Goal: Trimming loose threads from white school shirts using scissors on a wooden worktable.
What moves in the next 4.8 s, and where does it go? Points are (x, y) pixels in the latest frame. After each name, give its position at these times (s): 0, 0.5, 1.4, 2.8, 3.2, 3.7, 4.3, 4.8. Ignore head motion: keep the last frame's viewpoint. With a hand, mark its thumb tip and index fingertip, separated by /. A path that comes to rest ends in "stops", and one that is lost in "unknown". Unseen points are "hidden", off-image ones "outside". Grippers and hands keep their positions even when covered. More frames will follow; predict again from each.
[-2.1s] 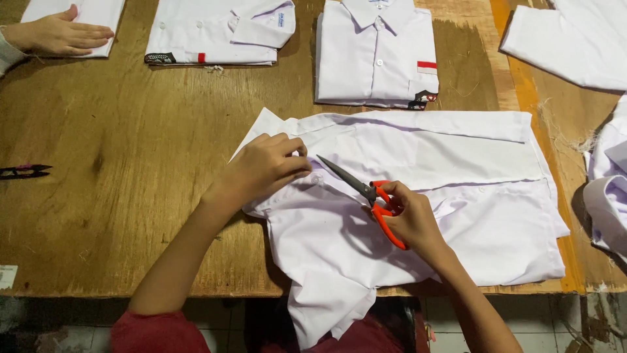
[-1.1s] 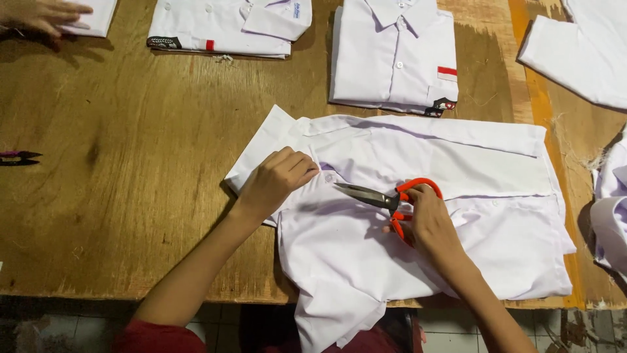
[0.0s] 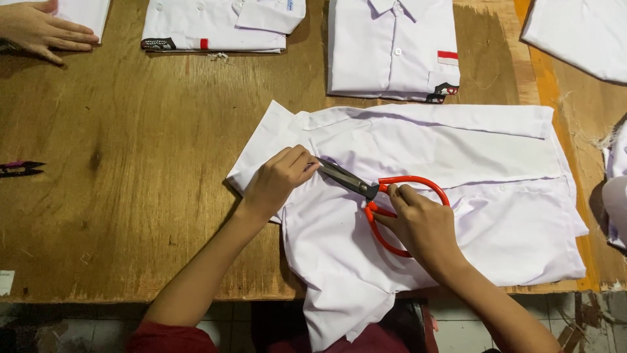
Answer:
red-handled scissors: (372, 192) (366, 188) (379, 158) (386, 159) stops
white school shirt: (411, 196) (410, 194) (414, 195) (419, 194) stops
left hand: (315, 164)/(308, 164) (315, 164)/(308, 165) (310, 162)/(316, 153) (302, 177)/(293, 175) (228, 120)/(237, 98) (330, 169)/(328, 153) (334, 161)/(330, 155) (323, 141)/(325, 145)
right hand: (378, 215)/(389, 189) (378, 210)/(385, 185) (375, 175)/(387, 161) (379, 175)/(394, 160) stops

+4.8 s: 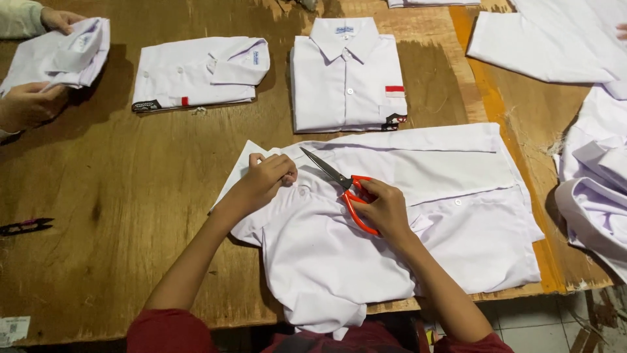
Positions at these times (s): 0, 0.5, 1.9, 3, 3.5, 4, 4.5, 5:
red-handled scissors: (348, 184) (348, 185) (368, 175) (485, 199) (499, 198) (531, 164) (529, 173) (522, 178)
white school shirt: (382, 216) (384, 216) (382, 217) (370, 223) (365, 221) (360, 210) (357, 204) (358, 203)
left hand: (289, 177)/(292, 180) (296, 196)/(290, 187) (271, 157)/(272, 166) (231, 297)/(270, 308) (232, 290)/(258, 282) (215, 176)/(216, 179) (209, 163)/(223, 135) (449, 191)/(442, 182)
right hand: (343, 202)/(356, 186) (345, 203)/(357, 186) (361, 188)/(370, 176) (465, 221)/(482, 209) (476, 215)/(498, 203) (499, 178)/(526, 175) (498, 193)/(518, 192) (496, 199)/(513, 192)

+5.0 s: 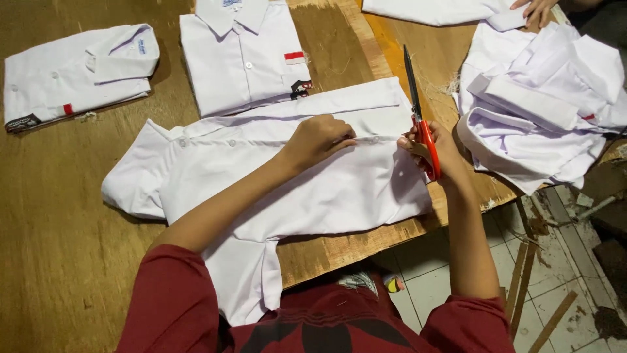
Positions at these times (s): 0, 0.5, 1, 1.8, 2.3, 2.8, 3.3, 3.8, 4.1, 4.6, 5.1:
red-handled scissors: (418, 118) (426, 129) (440, 156) (474, 193) (479, 192) (481, 195) (435, 183) (364, 197) (331, 209) (351, 180) (381, 211)
white school shirt: (284, 176) (284, 178) (286, 180) (284, 189) (280, 190) (280, 191) (285, 187) (274, 189) (268, 187) (265, 189) (270, 195)
left hand: (355, 143)/(349, 137) (300, 128)/(294, 133) (210, 216)/(215, 209) (205, 287)/(212, 271) (204, 294)/(180, 267) (206, 285)/(204, 271) (245, 271)/(243, 265) (240, 259)/(235, 262) (219, 261)/(227, 265) (231, 254)/(239, 241) (253, 283)/(244, 293)
right hand: (400, 142)/(414, 132) (410, 152)/(423, 143) (413, 164)/(432, 162) (429, 191)/(453, 197) (430, 191)/(458, 196) (432, 196)/(464, 202) (429, 202)/(438, 189) (361, 211)/(365, 192) (344, 224)/(336, 201) (355, 192)/(360, 175) (378, 227)/(385, 213)

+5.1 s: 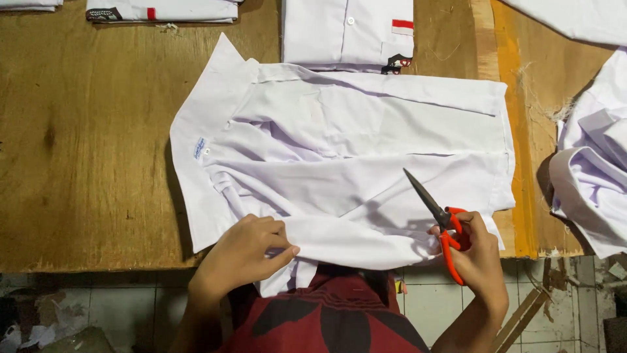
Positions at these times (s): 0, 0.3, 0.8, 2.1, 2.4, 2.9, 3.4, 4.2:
red-handled scissors: (444, 220) (458, 188) (459, 181) (485, 191) (497, 197) (507, 208) (442, 177) (489, 205)
white school shirt: (343, 167) (346, 164) (346, 168) (347, 171) (351, 168) (354, 174) (350, 175) (357, 176)
left hand: (296, 249)/(283, 255) (302, 219)/(292, 228) (308, 238)/(318, 217) (333, 211)/(317, 209) (332, 203)/(312, 206) (356, 269)/(354, 264) (303, 207)/(307, 181) (369, 150)/(366, 129)
right hand: (434, 235)/(448, 223) (446, 203)/(459, 194) (437, 195)/(461, 186) (469, 209)/(486, 192) (475, 215)/(492, 196) (490, 224)/(506, 215) (446, 196)/(454, 177) (471, 219)/(490, 206)

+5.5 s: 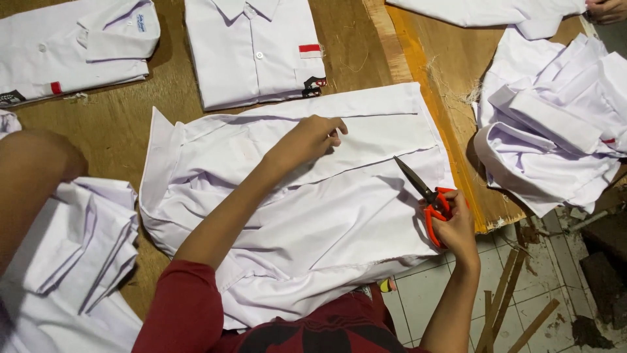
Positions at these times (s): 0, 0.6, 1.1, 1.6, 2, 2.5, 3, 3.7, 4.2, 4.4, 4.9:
red-handled scissors: (432, 198) (432, 198) (431, 197) (432, 197) (431, 196) (430, 197) (401, 173) (368, 145) (364, 156) (338, 171) (356, 163)
left hand: (338, 144)/(341, 137) (357, 155)/(351, 153) (355, 150)/(353, 147) (367, 69)/(376, 65) (325, 106)/(329, 98) (313, 149)/(309, 148) (295, 121)/(302, 127) (280, 133)/(291, 132) (296, 168)/(298, 154) (329, 217)/(337, 170) (281, 165)/(282, 156)
right hand: (426, 216)/(441, 201) (425, 218)/(438, 199) (426, 218)/(439, 199) (425, 213)/(437, 197) (422, 216)/(439, 198) (420, 215)/(438, 199) (393, 190)/(405, 170) (378, 157)/(382, 138) (361, 173)/(371, 148) (334, 188)/(344, 164) (354, 180)/(369, 156)

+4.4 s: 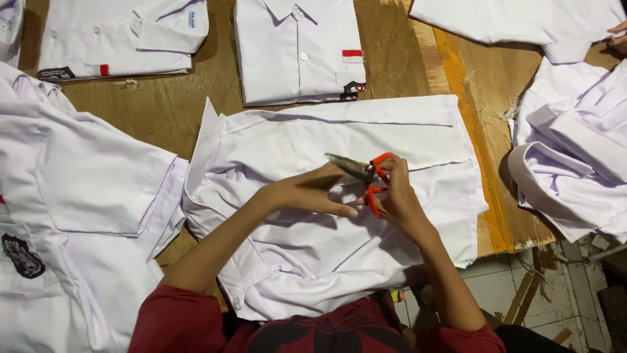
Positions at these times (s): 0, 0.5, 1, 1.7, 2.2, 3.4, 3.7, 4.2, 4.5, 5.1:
red-handled scissors: (368, 176) (386, 169) (385, 170) (387, 171) (389, 170) (386, 173) stops
left hand: (361, 219)/(370, 174) (311, 164)/(313, 155) (318, 160)/(313, 157) (236, 105)/(255, 72) (322, 167)/(320, 162) (289, 144)/(290, 137) (295, 154)/(292, 151) (288, 133)/(285, 135) (291, 149)/(291, 142) (297, 160)/(292, 157)
right hand: (362, 191)/(375, 169) (382, 185)/(400, 163) (377, 188)/(394, 166) (378, 191)/(400, 178) (384, 187)/(399, 166) (382, 185)/(400, 167) (381, 188)/(399, 168) stops

